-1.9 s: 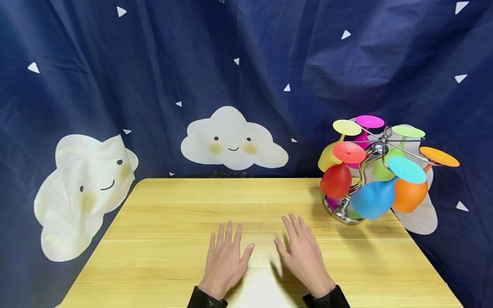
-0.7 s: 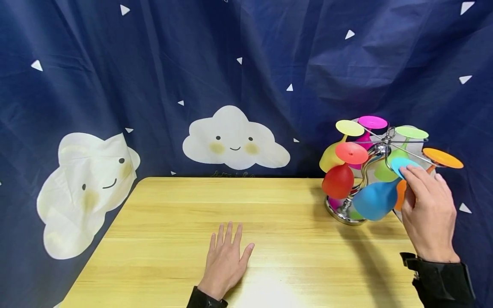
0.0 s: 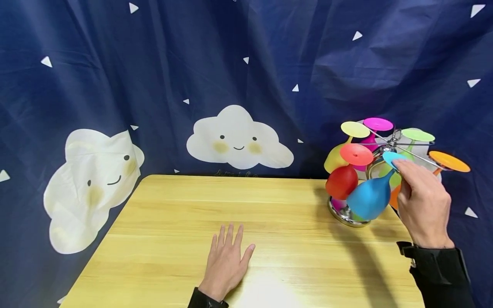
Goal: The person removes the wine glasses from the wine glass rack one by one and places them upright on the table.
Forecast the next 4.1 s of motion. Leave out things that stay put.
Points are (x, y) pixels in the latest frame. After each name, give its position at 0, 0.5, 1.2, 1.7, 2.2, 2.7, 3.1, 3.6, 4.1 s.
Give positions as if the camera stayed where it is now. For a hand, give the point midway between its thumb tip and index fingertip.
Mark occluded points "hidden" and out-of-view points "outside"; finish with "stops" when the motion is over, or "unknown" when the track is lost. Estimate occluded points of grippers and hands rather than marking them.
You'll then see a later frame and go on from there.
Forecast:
blue plastic wine glass: (374, 194) (382, 186) (394, 200) (374, 214) (326, 223) (299, 227) (275, 233) (270, 231) (263, 228)
right hand: (403, 166) (416, 156) (440, 172) (435, 202) (346, 234) (295, 249) (275, 251) (270, 251) (275, 248)

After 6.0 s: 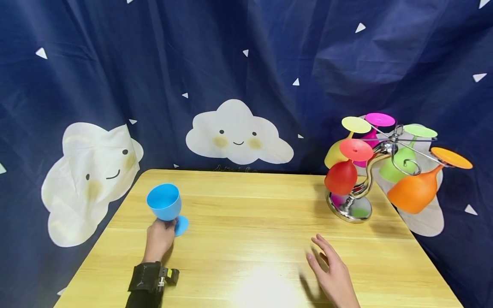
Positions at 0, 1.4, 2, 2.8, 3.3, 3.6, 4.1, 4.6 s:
blue plastic wine glass: (166, 206) (130, 189) stops
left hand: (171, 223) (136, 204) (132, 210) (239, 227) (248, 233) unknown
right hand: (309, 247) (301, 255) (302, 252) (304, 237) (290, 235) (300, 222) (335, 185) (349, 156)

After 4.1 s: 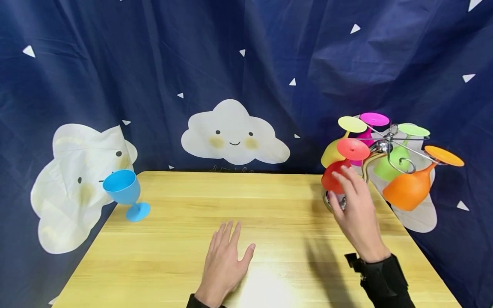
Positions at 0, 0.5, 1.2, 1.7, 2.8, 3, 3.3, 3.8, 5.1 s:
red plastic wine glass: (340, 171) (338, 172) (334, 171) (336, 163) (345, 183) (334, 193) (324, 209) (294, 223) (267, 235)
right hand: (334, 184) (346, 155) (344, 148) (350, 137) (367, 155) (367, 164) (360, 182) (316, 226) (264, 252)

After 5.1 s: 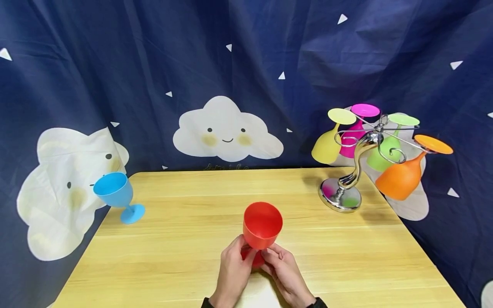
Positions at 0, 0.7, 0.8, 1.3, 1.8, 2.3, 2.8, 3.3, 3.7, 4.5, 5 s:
red plastic wine glass: (261, 232) (225, 224) (218, 224) (188, 226) (167, 206) (152, 192) (150, 189) stops
left hand: (256, 245) (228, 237) (220, 238) (193, 241) (173, 221) (160, 206) (157, 202) (155, 204) (168, 215) (241, 229) (247, 232)
right hand: (259, 248) (282, 237) (288, 236) (299, 239) (295, 244) (294, 248) (292, 253) (293, 252) (295, 248) (290, 241) (328, 224)

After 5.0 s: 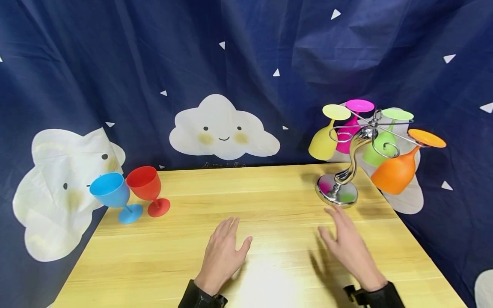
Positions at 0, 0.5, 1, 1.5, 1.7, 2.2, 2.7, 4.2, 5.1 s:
orange plastic wine glass: (399, 169) (399, 169) (398, 171) (398, 174) (397, 176) (384, 159) (388, 149) (300, 215) (257, 229)
left hand: (244, 229) (244, 231) (244, 232) (243, 233) (243, 232) (244, 236) (245, 238) (254, 236) (254, 243)
right hand: (324, 220) (415, 165) (436, 142) (436, 145) (434, 144) (419, 130) (436, 123) (301, 232) (258, 246)

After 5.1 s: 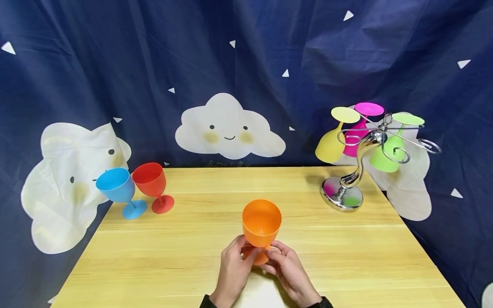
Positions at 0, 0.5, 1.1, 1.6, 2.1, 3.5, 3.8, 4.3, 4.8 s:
orange plastic wine glass: (261, 229) (259, 229) (233, 222) (211, 225) (203, 221) (180, 185) stops
left hand: (259, 244) (256, 243) (237, 237) (215, 239) (207, 236) (186, 198) (186, 197) (182, 197) (199, 214)
right hand: (263, 247) (263, 249) (286, 230) (299, 240) (303, 244) (303, 245) (303, 245) (304, 245) (301, 240)

